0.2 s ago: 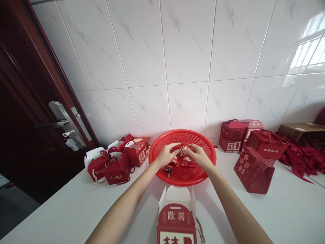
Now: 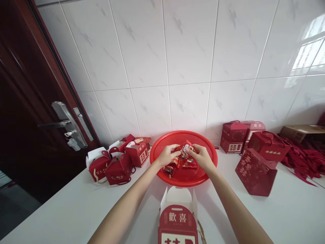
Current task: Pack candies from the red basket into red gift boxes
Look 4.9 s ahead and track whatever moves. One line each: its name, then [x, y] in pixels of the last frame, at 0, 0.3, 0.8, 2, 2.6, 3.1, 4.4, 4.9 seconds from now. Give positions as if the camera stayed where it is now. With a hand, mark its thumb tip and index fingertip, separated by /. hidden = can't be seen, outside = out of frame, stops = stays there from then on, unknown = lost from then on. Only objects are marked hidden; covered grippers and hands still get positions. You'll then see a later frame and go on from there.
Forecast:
red snack packet with cartoon print: [185, 153] [184, 156] [186, 151] [190, 146] [196, 145] [197, 144] [194, 147] [196, 147]
red and yellow biscuit packet: [174, 163] [174, 163] [174, 163] [175, 163] [177, 162] [177, 160] hidden [174, 150]
left hand: [182, 152]/[185, 148] [182, 149]/[182, 152] [183, 151]/[180, 151] [170, 178]/[174, 169] [176, 167]/[179, 165] [170, 168]/[178, 159] unknown

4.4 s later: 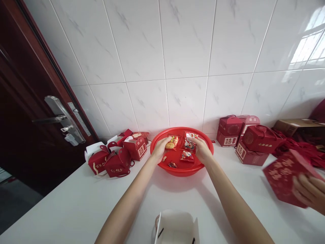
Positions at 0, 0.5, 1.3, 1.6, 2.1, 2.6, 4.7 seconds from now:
open red gift box with rope handles: [177, 229] [177, 229] [177, 229] [177, 229] [177, 229] [177, 229] [183, 201]
red snack packet with cartoon print: [190, 140] [192, 141] [188, 141] [191, 143] [195, 139] [191, 142] [206, 154]
red and yellow biscuit packet: hidden [171, 144] [174, 145] [177, 149] [174, 146] [174, 144] [193, 179]
right hand: [187, 138]/[187, 138] [189, 137]/[188, 138] [183, 141]/[183, 141] [185, 142]/[185, 142] [190, 136]/[193, 123] [180, 142]/[182, 146] [196, 164]/[205, 165]

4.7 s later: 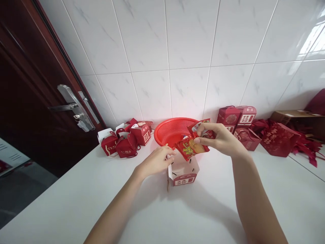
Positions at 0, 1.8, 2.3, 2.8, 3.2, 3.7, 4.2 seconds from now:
open red gift box with rope handles: [183, 171] [181, 178] [180, 176] stops
red snack packet with cartoon print: [203, 131] [188, 140] [191, 134] [192, 138] [183, 141] [184, 141] [179, 143]
red and yellow biscuit packet: [191, 147] [178, 177] [180, 173] stops
left hand: [173, 158]/[176, 160] [181, 169]/[185, 176] [170, 164]/[173, 165] [176, 166]/[178, 156] [178, 144]/[181, 141] [178, 145]/[180, 145] [175, 139]/[177, 141]
right hand: [194, 139]/[202, 140] [189, 143]/[178, 140] [194, 139]/[184, 129] [189, 134]/[191, 129] [182, 136]/[182, 128] [184, 132]/[189, 132] [180, 141]/[182, 139]

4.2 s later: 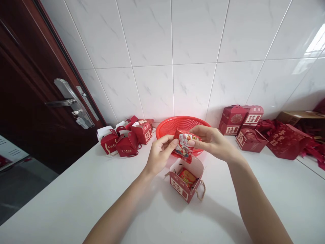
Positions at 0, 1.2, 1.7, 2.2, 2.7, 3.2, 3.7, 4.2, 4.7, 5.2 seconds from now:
left hand: [181, 140]/[182, 141] [177, 137]/[175, 142] [183, 141]/[182, 142] [179, 140]/[176, 142] [179, 139]/[180, 144] [179, 139]/[179, 146] [178, 138]/[179, 145] [180, 139]/[179, 147] [181, 140]/[179, 149] [181, 141]/[179, 150]
right hand: [186, 142]/[188, 140] [187, 147]/[188, 144] [186, 150]/[185, 144] [189, 148]/[192, 147] [189, 150]/[195, 149] [192, 151]/[195, 150] [195, 153]/[197, 151] stops

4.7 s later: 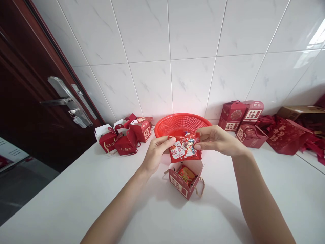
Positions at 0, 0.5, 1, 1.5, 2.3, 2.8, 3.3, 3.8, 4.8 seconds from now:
red snack packet with cartoon print: [184, 148] [185, 148] [185, 148] [185, 149] [186, 149] [192, 139] [191, 136] stops
left hand: [178, 138]/[177, 147] [178, 138]/[177, 148] [179, 138]/[177, 148] [177, 138]/[177, 148] [181, 140]/[180, 150] [187, 148]/[188, 150] [185, 144]/[181, 153] [187, 149]/[186, 148] [187, 148]/[178, 154]
right hand: [195, 148]/[199, 148] [195, 149]/[197, 147] [195, 149]/[194, 146] [195, 150]/[200, 149] [194, 153]/[191, 150] [198, 144]/[195, 140] [199, 150]/[193, 142] [199, 150]/[196, 145] [200, 150]/[195, 144]

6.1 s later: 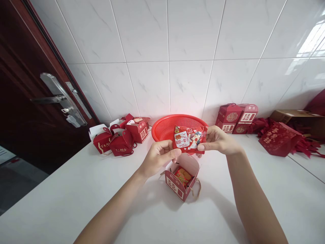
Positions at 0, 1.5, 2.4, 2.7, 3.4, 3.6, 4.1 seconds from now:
red snack packet with cartoon print: [189, 139] [176, 136] [176, 164] [183, 140] [185, 144] [186, 146] [187, 149]
left hand: [184, 150]/[176, 157] [173, 139]/[180, 135] [179, 146]/[178, 146] [181, 146]/[180, 137] [181, 150]/[181, 136] [180, 151]/[179, 136] [180, 151]/[182, 139]
right hand: [200, 150]/[191, 145] [183, 144]/[179, 144] [184, 155]/[179, 145] [189, 137]/[195, 135] [193, 145]/[198, 144] [193, 152]/[197, 152] [195, 157]/[195, 156]

